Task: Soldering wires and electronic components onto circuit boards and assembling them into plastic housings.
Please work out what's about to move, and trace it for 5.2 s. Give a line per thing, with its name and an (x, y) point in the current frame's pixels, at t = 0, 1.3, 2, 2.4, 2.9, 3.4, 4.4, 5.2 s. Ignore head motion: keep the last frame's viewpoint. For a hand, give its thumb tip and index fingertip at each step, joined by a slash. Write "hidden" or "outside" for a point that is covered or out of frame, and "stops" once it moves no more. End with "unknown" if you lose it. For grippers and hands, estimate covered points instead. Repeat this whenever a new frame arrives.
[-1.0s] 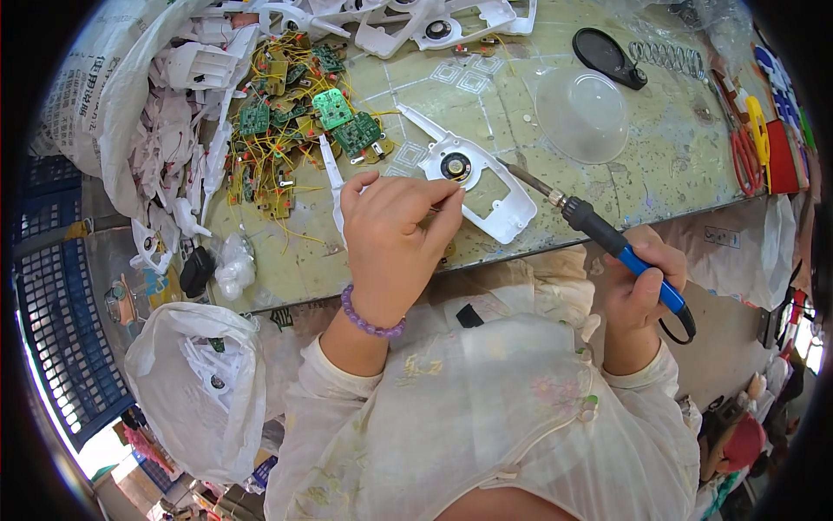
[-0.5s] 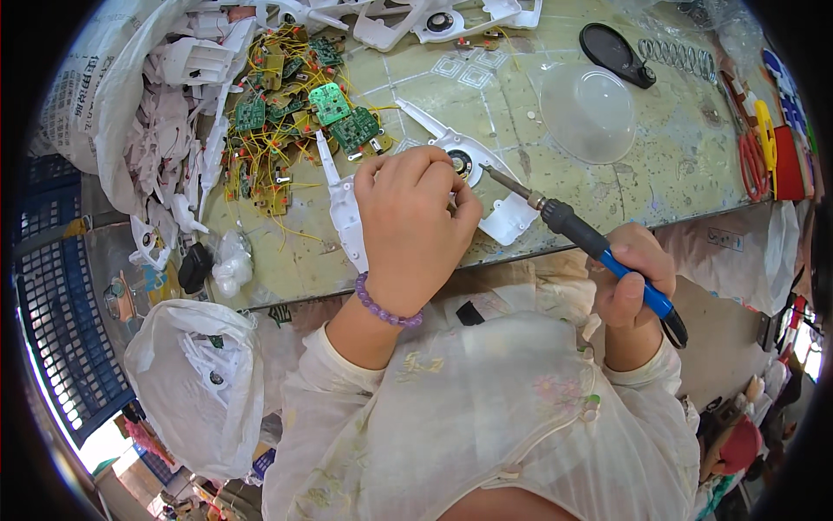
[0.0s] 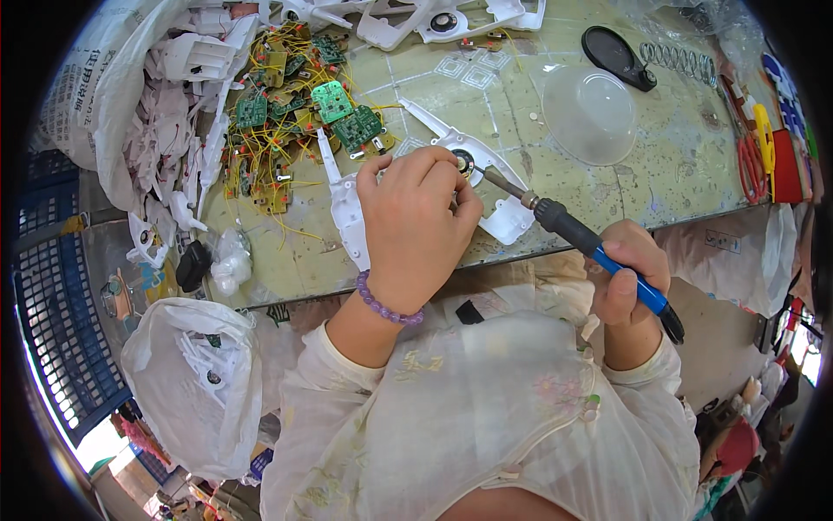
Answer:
blue and black soldering iron: (573, 231) (695, 196) (725, 76) (712, 75) stops
white plastic housing with speaker: (482, 180) (487, 174) (478, 179) (469, 179) (456, 165) (356, 209) (208, 381) (204, 394)
white plastic housing back shell: (346, 211) (346, 211) (346, 211) (346, 211) (346, 211) (336, 199) (201, 378) hidden
small wired circuit board: hidden hidden (437, 244) (438, 243) (360, 203) hidden hidden hidden
white plastic housing back shell: hidden hidden hidden hidden hidden hidden (154, 246) (144, 226)
left hand: (458, 186)/(454, 190) (462, 186)/(458, 186) (400, 220)/(387, 203) (450, 266)/(425, 261) (363, 224)/(345, 217) (333, 201)/(326, 190) (197, 394)/(174, 382) (139, 214)/(138, 206)
right hand: (619, 282)/(611, 241) (731, 263)/(722, 224) (730, 66)/(721, 68) (519, 185)/(536, 169) (485, 186)/(494, 142) (376, 277)/(351, 252) (418, 313)/(393, 308) (433, 304)/(414, 299)

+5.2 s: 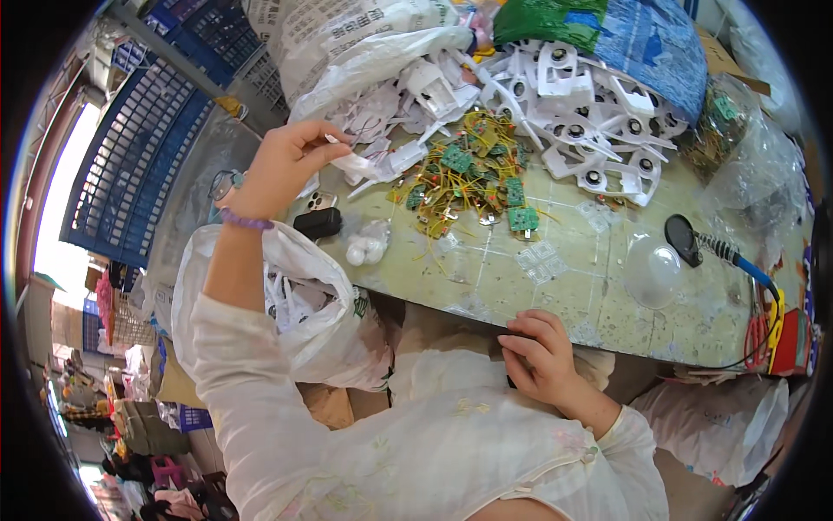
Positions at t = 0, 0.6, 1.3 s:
white plastic housing back shell: (354, 165) (501, 285) (501, 285)
small brown circuit board: (609, 202) (609, 202) (583, 201)
left hand: (344, 154)/(344, 148) (472, 216)/(466, 204) (520, 277)/(523, 266)
right hand: (509, 351)/(506, 336) (550, 281)/(552, 259) (585, 214)/(585, 206)

